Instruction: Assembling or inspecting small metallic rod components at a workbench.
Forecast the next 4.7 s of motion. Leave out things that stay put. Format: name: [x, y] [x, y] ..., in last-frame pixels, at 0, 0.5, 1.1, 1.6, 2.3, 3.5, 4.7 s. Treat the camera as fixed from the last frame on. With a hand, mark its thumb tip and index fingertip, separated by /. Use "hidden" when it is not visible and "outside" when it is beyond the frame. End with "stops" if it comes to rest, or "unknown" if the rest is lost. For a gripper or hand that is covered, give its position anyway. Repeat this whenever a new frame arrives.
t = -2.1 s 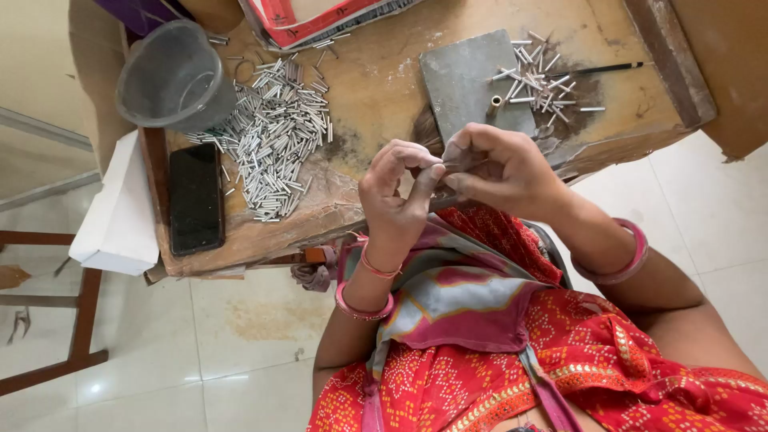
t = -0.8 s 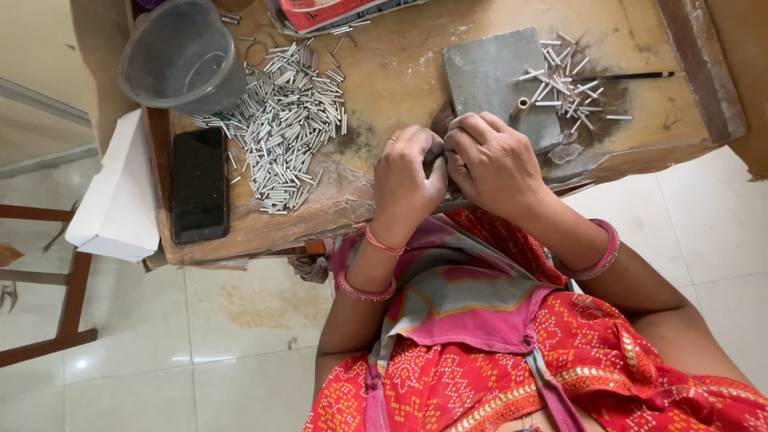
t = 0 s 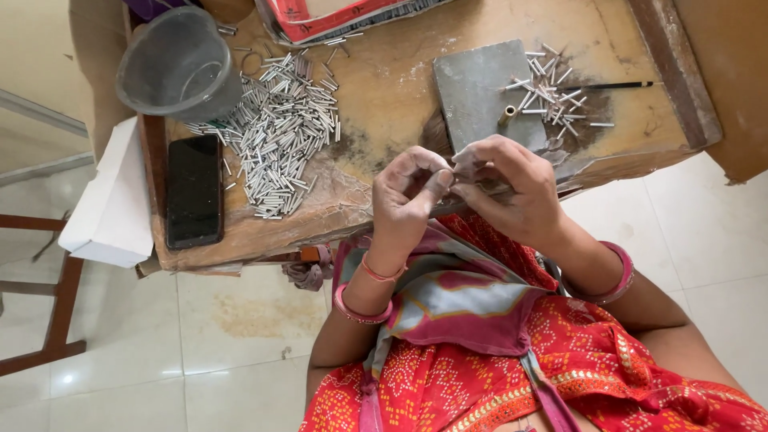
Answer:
small silvery rod: hidden hidden [409, 165] [474, 175] [475, 185] [478, 188] [479, 191]
left hand: [449, 174]/[445, 174] [335, 143]/[351, 123] [396, 180]/[404, 167] [464, 177]/[466, 170] [469, 195]/[461, 191] stops
right hand: [462, 184]/[468, 157] [472, 184]/[475, 177] [469, 181]/[473, 176] [490, 170]/[480, 170] [504, 190]/[501, 187] [495, 194]/[495, 183] [490, 191]/[500, 183]

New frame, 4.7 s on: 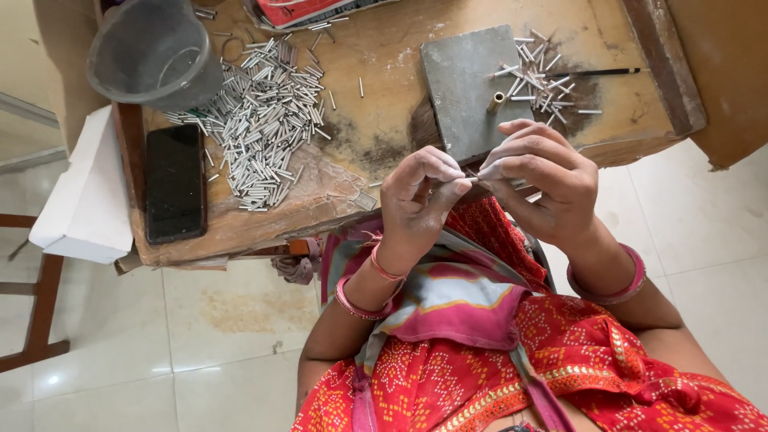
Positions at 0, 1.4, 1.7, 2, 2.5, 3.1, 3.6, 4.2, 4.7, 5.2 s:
small silvery rod: [470, 179] hidden hidden [427, 134] [438, 138] [454, 143] [444, 161] [426, 149] hidden hidden
left hand: [464, 181]/[451, 181] [422, 116]/[413, 97] [432, 104]/[425, 99] [367, 85]/[396, 79] [413, 145]/[409, 125] [442, 170]/[443, 131] [436, 161]/[433, 159] [392, 154]/[387, 156] [397, 154]/[396, 151] [397, 159]/[400, 152]
right hand: [481, 179]/[492, 170] [538, 93]/[544, 95] [481, 112]/[485, 112] [430, 140]/[428, 127] [422, 140]/[422, 129] [463, 153]/[460, 152] [453, 166]/[458, 154] [434, 159]/[428, 136] [440, 172]/[439, 162] [439, 170]/[443, 156]

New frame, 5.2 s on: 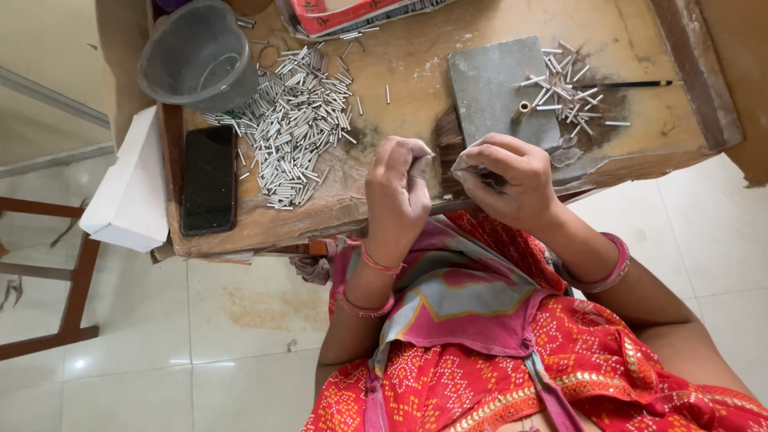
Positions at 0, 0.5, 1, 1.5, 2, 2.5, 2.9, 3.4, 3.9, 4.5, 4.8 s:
small silvery rod: [430, 155] [452, 168] [459, 171] [472, 183] [475, 179] [475, 178] [476, 175] [483, 179] [485, 176] [488, 172] [477, 146]
left hand: [420, 162]/[423, 155] [455, 175]/[459, 173] [457, 190]/[470, 181] [471, 193]/[456, 189] [470, 187]/[454, 183] [472, 187]/[455, 183] [470, 182]/[454, 180] [472, 178]/[466, 182] [480, 182]/[469, 181] [486, 176]/[471, 177] [464, 156]/[460, 170]
right hand: [461, 173]/[465, 160] [482, 174]/[478, 171] [493, 185]/[489, 177] [494, 184]/[489, 176] [498, 181]/[495, 177] [491, 184]/[489, 176] [484, 180]/[485, 158] [495, 181]/[496, 164] [498, 178]/[511, 168] [496, 175]/[505, 169] [488, 160]/[488, 150]

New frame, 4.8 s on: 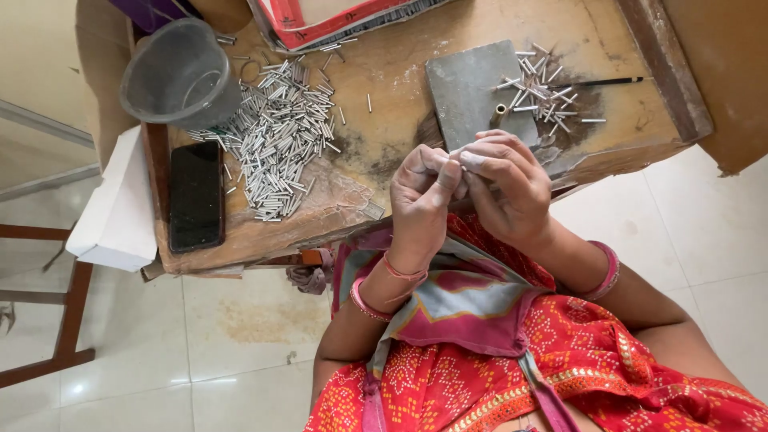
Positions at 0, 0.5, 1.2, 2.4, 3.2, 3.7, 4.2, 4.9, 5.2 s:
small silvery rod: [457, 155] [448, 157] [437, 159] [461, 170] [443, 167] [417, 161] hidden hidden hidden
left hand: [446, 164]/[443, 178] [465, 159]/[416, 110] [388, 115]/[422, 96] [450, 189]/[453, 160] [431, 168]/[428, 167] [408, 165]/[407, 165] [474, 140]/[473, 125] [498, 130]/[494, 115] [499, 128]/[491, 117]
right hand: [468, 168]/[467, 158] [496, 144]/[499, 142] [443, 165]/[441, 153] [466, 176]/[460, 180] [457, 169]/[460, 157] [432, 184]/[427, 150] [503, 145]/[505, 140] [503, 125]/[501, 105] [509, 130]/[499, 104]

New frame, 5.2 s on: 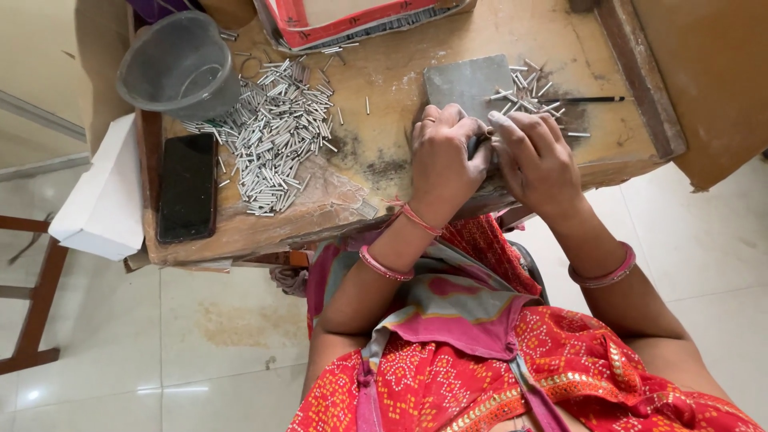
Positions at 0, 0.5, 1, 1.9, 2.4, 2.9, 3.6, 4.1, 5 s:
small silvery rod: hidden hidden hidden hidden hidden [430, 176] [461, 207] [469, 201] [467, 197]
left hand: [490, 143]/[483, 132] [489, 144]/[480, 136] [499, 160]/[490, 146] [354, 159]/[333, 125] [359, 178]/[365, 175] [418, 185]/[424, 176] [455, 204]/[459, 199] [461, 206]/[449, 202] [459, 204]/[447, 201]
right hand: [500, 145]/[492, 120] [498, 133]/[493, 109] [510, 145]/[513, 138] [484, 194]/[489, 185] [487, 196]/[490, 185] [472, 198]/[469, 192] [476, 205]/[465, 190] [491, 203]/[487, 199] [480, 196]/[478, 188]

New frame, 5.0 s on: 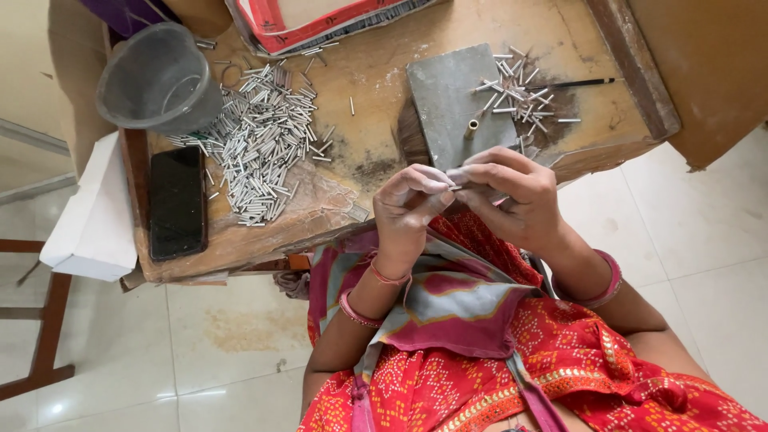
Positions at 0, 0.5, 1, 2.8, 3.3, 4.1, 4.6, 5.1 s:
small silvery rod: [456, 187] [465, 193] [463, 192] hidden hidden hidden [420, 177] hidden
left hand: [449, 195]/[437, 193] [455, 194]/[450, 195] [460, 197]/[446, 196] [383, 136]/[375, 119] [383, 117]/[387, 102] [381, 132]/[395, 112] [381, 136]/[408, 118] [398, 171]/[400, 159]

